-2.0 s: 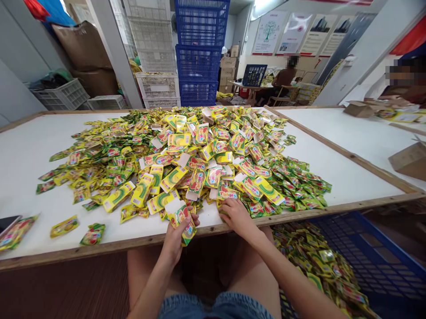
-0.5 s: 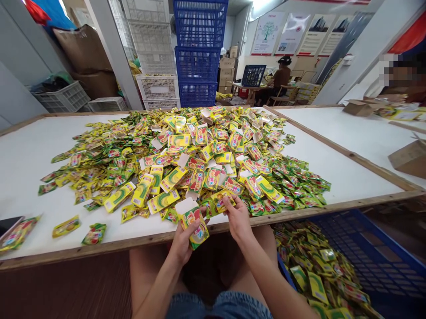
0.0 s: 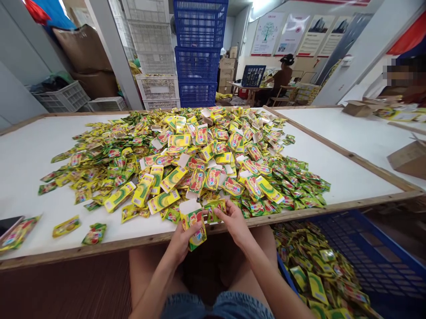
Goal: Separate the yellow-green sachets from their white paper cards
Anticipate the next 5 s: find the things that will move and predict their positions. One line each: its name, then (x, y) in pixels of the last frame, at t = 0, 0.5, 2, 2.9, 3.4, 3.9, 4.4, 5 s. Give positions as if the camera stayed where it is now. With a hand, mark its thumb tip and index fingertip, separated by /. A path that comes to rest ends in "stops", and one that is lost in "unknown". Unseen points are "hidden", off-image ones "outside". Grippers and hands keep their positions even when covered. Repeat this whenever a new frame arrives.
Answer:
yellow-green paper box: (194, 227) (196, 238) (208, 210) (208, 215) (207, 215) (300, 225) hidden hidden
yellow-green paper box: (253, 189) (253, 189) (253, 189) (253, 189) (253, 189) (253, 189) (255, 183) (184, 217)
bunch of yellow-green sachets: (214, 209) (207, 213) hidden hidden hidden hidden hidden hidden
left hand: (202, 220)/(203, 211) (215, 234)/(213, 231) (215, 211)/(211, 200) (205, 213)/(206, 210) (203, 213)/(205, 210) (202, 213)/(202, 205) (199, 215)/(199, 211) (193, 214)/(187, 205)
right hand: (218, 207)/(217, 201) (209, 214)/(207, 212) (216, 206)/(216, 200) (212, 211)/(207, 207) (215, 211)/(210, 207) (304, 216)/(298, 210) (255, 189)/(258, 185) (213, 198)/(215, 191)

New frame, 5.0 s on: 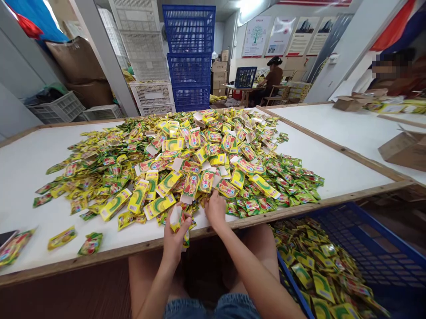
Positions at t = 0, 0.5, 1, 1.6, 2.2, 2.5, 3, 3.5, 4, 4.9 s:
yellow-green paper box: (178, 220) (180, 225) (184, 228) (205, 235) (204, 236) (205, 238) (206, 240) (205, 240) (209, 237) (212, 212)
bunch of yellow-green sachets: hidden (259, 203) (252, 202) (222, 207) (210, 201) (209, 206) (210, 208) (211, 210) (210, 210) hidden
left hand: (187, 217)/(182, 208) (185, 213)/(184, 205) (193, 216)/(192, 207) (216, 228)/(214, 214) (216, 226)/(218, 222) (218, 226)/(218, 228) (216, 225)/(219, 226) (219, 226)/(220, 227) (223, 226)/(222, 225) (217, 210)/(216, 203)
right hand: (209, 200)/(210, 193) (258, 203)/(261, 205) (249, 199)/(258, 202) (224, 204)/(221, 201) (211, 201)/(209, 198) (209, 206)/(207, 203) (211, 206)/(211, 205) (214, 208)/(216, 209) (211, 207)/(210, 204) (218, 211)/(216, 203)

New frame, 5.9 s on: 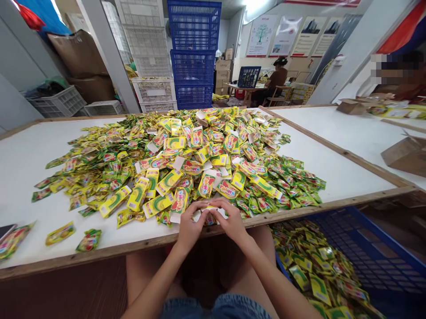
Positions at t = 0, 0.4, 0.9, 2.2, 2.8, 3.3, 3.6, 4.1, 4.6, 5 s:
yellow-green paper box: (210, 216) (210, 215) (259, 214) hidden hidden hidden hidden hidden hidden hidden
yellow-green paper box: (179, 201) (179, 201) (182, 200) (169, 243) (157, 235) (166, 234) (173, 236) (187, 232) (190, 236) (195, 234)
bunch of yellow-green sachets: hidden hidden hidden (189, 216) (202, 212) (196, 214) (200, 221) (203, 198) (191, 214) (195, 216)
left hand: (207, 211)/(209, 206) (207, 208)/(208, 205) (193, 208)/(187, 195) (176, 236)/(176, 228) (169, 223)/(168, 225) (172, 224)/(175, 224) (182, 229)/(185, 227) (197, 222)/(197, 221) (204, 223)/(200, 223) (207, 225)/(205, 226)
right hand: (214, 210)/(210, 206) (215, 205)/(211, 204) (262, 210)/(259, 206) (188, 210)/(195, 217) (206, 203)/(208, 203) (202, 205)/(202, 205) (199, 209)/(197, 211) (206, 199)/(204, 191) (199, 214)/(194, 217) (201, 215)/(194, 210)

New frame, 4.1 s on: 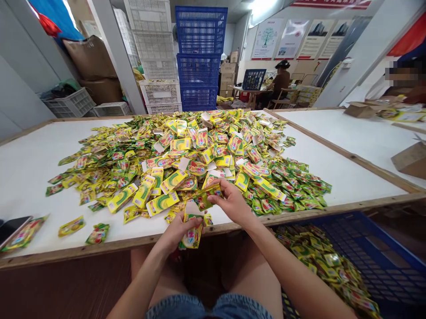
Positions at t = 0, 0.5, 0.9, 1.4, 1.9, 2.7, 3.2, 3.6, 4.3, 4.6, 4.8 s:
yellow-green paper box: (192, 228) (195, 231) (200, 229) (205, 217) (205, 214) (200, 213) (201, 215) (201, 215) hidden hidden hidden
yellow-green paper box: (162, 203) (162, 203) (162, 203) (162, 203) (162, 203) (162, 203) (162, 203) (162, 203) (174, 204) (189, 218) (168, 223)
bunch of yellow-green sachets: (208, 196) (196, 210) (199, 213) (203, 205) (202, 201) hidden hidden hidden hidden hidden hidden
left hand: (201, 219)/(202, 218) (208, 221)/(204, 220) (211, 222)/(209, 224) (211, 209)/(209, 208) (209, 208)/(209, 204) (200, 209)/(200, 207) (199, 209)/(200, 206) (199, 213)/(202, 210) (176, 211)/(175, 201) (187, 219)/(185, 203) (178, 217)/(178, 210)
right hand: (211, 197)/(209, 189) (204, 211)/(199, 213) (206, 212)/(199, 207) (203, 198)/(206, 196) (203, 201)/(204, 197) (207, 205)/(204, 205) (205, 208)/(202, 206) (204, 211)/(201, 209) (235, 219)/(229, 209) (195, 223)/(190, 218) (192, 213)/(190, 215)

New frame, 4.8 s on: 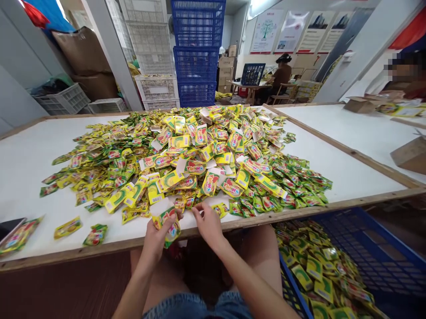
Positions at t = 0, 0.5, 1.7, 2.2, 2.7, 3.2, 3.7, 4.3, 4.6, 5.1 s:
yellow-green paper box: (167, 225) (168, 224) (179, 224) (190, 229) (196, 233) (200, 231) (196, 214) (196, 216) (197, 216) (211, 216)
left hand: (178, 218)/(177, 211) (174, 212)/(175, 208) (186, 218)/(188, 210) (205, 223)/(203, 225) (211, 226)/(208, 228) (209, 223)/(208, 212) (197, 212)/(188, 200) (194, 210)/(195, 205) (194, 209)/(195, 206) (184, 212)/(186, 204)
right hand: (191, 213)/(190, 215) (192, 206)/(194, 202) (197, 211)/(199, 203) (201, 206)/(197, 201) (199, 207)/(197, 200) (202, 224)/(200, 222) (204, 209)/(205, 202) (202, 208)/(197, 205) (200, 207)/(198, 206) (222, 214)/(216, 212)

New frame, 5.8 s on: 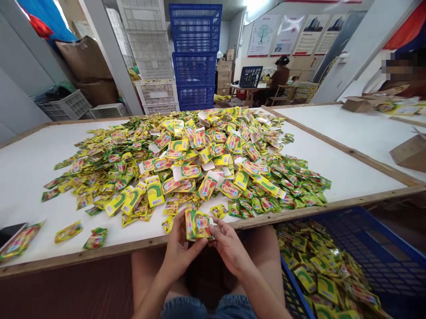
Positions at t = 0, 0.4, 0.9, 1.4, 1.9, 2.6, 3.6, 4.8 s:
yellow-green paper box: (198, 225) (197, 252) (211, 219) (210, 218) (212, 220) (202, 224) (200, 234) (201, 211)
bunch of yellow-green sachets: hidden hidden (239, 210) (229, 212) (229, 211) (219, 206) (208, 210) hidden
left hand: (202, 238)/(189, 209) (205, 245)/(210, 238) (221, 213)/(218, 210) (217, 211)/(217, 210) (220, 214)/(220, 209) (209, 216)/(211, 209) (215, 226)/(212, 222) (210, 211)/(209, 203)
right hand: (212, 224)/(207, 217) (219, 221)/(215, 214) (245, 202)/(242, 197) (226, 211)/(226, 210) (228, 214)/(224, 207) (220, 201)/(217, 201) (213, 203)/(212, 200) (205, 206)/(204, 206)

